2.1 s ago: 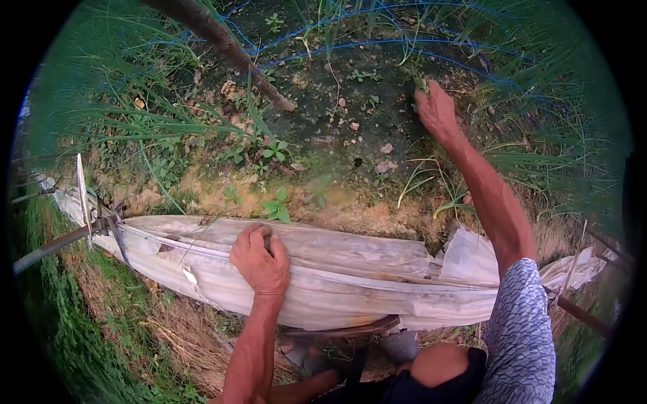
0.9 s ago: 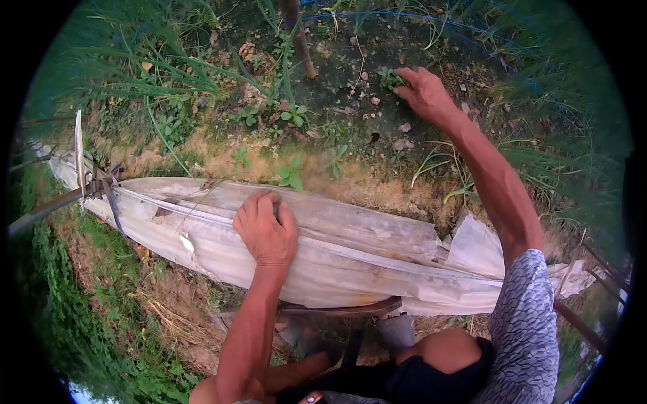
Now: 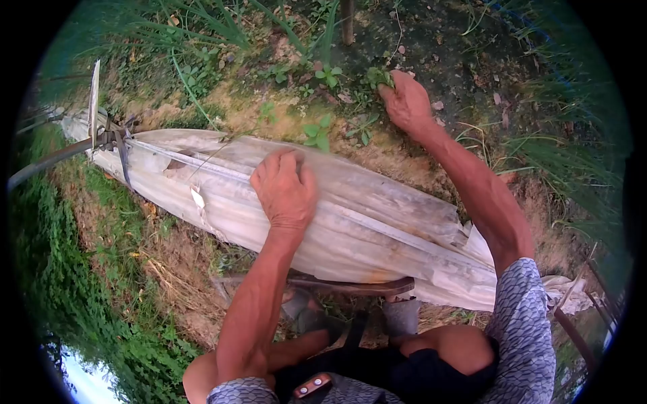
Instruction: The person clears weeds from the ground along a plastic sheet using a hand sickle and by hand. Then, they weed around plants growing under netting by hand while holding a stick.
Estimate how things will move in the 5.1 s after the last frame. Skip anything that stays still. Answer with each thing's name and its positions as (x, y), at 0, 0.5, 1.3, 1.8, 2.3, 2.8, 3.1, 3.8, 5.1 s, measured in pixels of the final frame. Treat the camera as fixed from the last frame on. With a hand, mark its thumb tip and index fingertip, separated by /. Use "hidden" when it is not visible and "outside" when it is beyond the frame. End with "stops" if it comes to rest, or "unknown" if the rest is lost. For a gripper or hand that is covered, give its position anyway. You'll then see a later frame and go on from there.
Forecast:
bunch of green weeds: (377, 78) (337, 105) (373, 101) (350, 99) (332, 103) (317, 79) (302, 91) (254, 125) (430, 254)
right hand: (379, 96)/(382, 85) (355, 117)/(354, 114) (385, 112)/(387, 110) (367, 108)/(368, 100) (324, 120)/(324, 108) (330, 85)/(333, 70) (316, 96)/(317, 82) (266, 129)/(263, 117) (431, 271)/(425, 265)

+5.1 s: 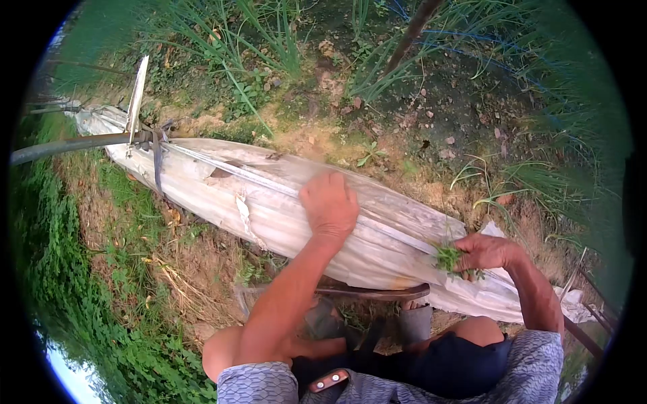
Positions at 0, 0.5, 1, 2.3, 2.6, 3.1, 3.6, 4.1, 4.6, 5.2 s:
left hand: (349, 188)/(344, 182) (355, 158)/(344, 147) (312, 194)/(313, 162) (312, 199)/(309, 162) (311, 195)/(307, 160) (332, 135)/(322, 120) outside outside/(448, 1) stops
right hand: (450, 269)/(444, 266) (435, 320)/(439, 312) (434, 327)/(435, 316) (470, 345)/(479, 323) (484, 295)/(483, 280) (482, 195)/(474, 191) (507, 84)/(506, 80) (516, 70)/(518, 66) (514, 71)/(513, 68) (512, 66)/(511, 64)

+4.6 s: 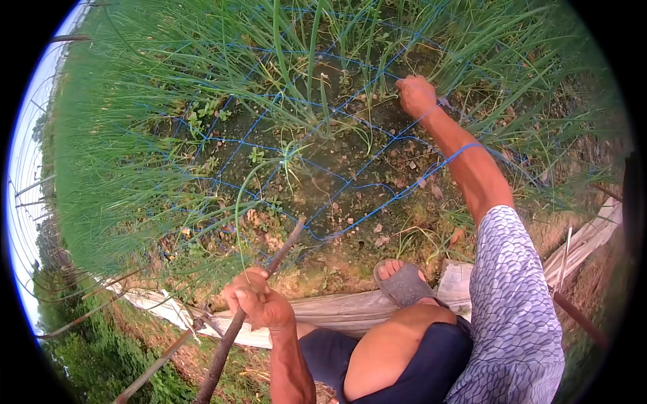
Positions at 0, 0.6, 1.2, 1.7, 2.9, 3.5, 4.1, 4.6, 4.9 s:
right hand: (404, 94)/(402, 91) (399, 92)/(397, 88) (397, 97)/(397, 92) (440, 109)/(439, 107) (442, 92)/(444, 93) (441, 89)/(446, 87) (454, 92)/(457, 91) (393, 90)/(395, 87) (395, 61)/(395, 53)

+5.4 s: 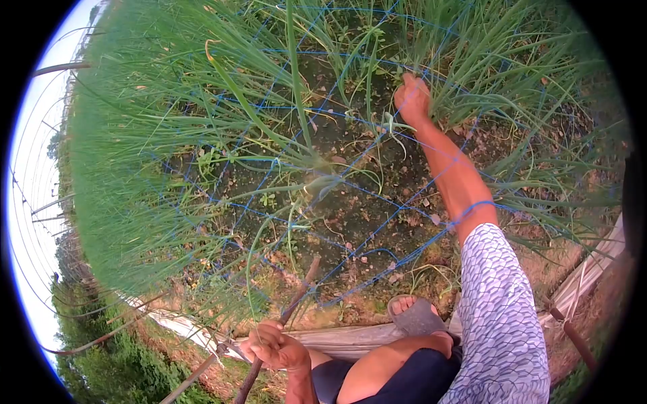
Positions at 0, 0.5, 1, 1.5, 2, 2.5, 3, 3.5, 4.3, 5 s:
bunch of broad-leaved weeds: (376, 63) (376, 63) (373, 89) (373, 89) (355, 99) (353, 115) (346, 109) (363, 62) (377, 52) (395, 97)
right hand: (398, 86)/(397, 80) (398, 85)/(396, 82) (392, 110)/(392, 99) (384, 104)/(387, 101) (375, 98)/(369, 91) (359, 121)/(362, 114) (355, 114)/(361, 110) (367, 75)/(368, 66) (374, 51)/(376, 47) (395, 110)/(399, 104)

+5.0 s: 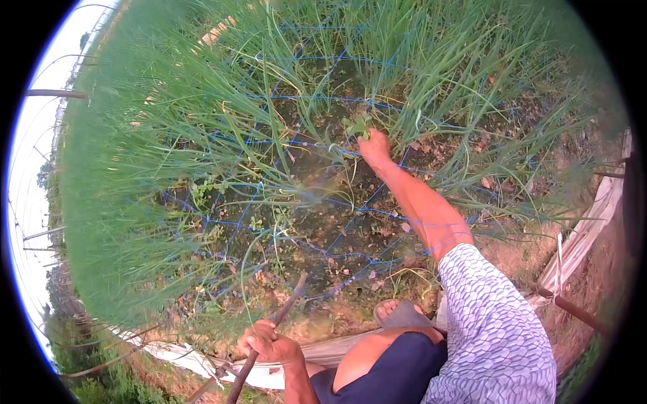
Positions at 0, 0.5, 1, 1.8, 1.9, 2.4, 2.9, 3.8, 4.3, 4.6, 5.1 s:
bunch of broad-leaved weeds: (358, 126) (421, 262) hidden hidden hidden hidden hidden hidden hidden hidden hidden
right hand: (358, 137)/(362, 131) (426, 290)/(421, 285) (416, 303)/(423, 301) (292, 152)/(288, 141) (287, 147)/(283, 133) (288, 140)/(288, 135) (323, 166)/(323, 163) (289, 216)/(289, 212) (290, 208)/(290, 205) (273, 221)/(275, 217) (263, 228)/(260, 223)

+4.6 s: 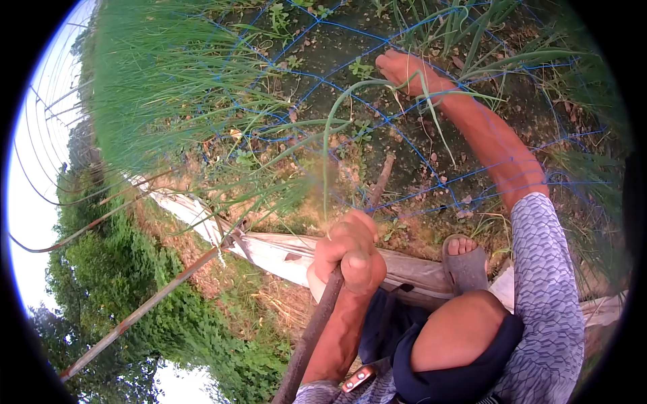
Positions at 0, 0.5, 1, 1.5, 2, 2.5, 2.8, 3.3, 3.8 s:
small handful of leafy weeds: (361, 69) (356, 80) (446, 97) (390, 113) hidden hidden hidden (367, 132) (466, 173)
right hand: (383, 76)/(386, 73) (363, 79)/(362, 71) (447, 101)/(448, 94) (396, 126)/(393, 117) (361, 158)/(358, 156) (356, 159)/(355, 156) (357, 163)/(355, 161) (373, 144)/(377, 141) (459, 178)/(457, 177)

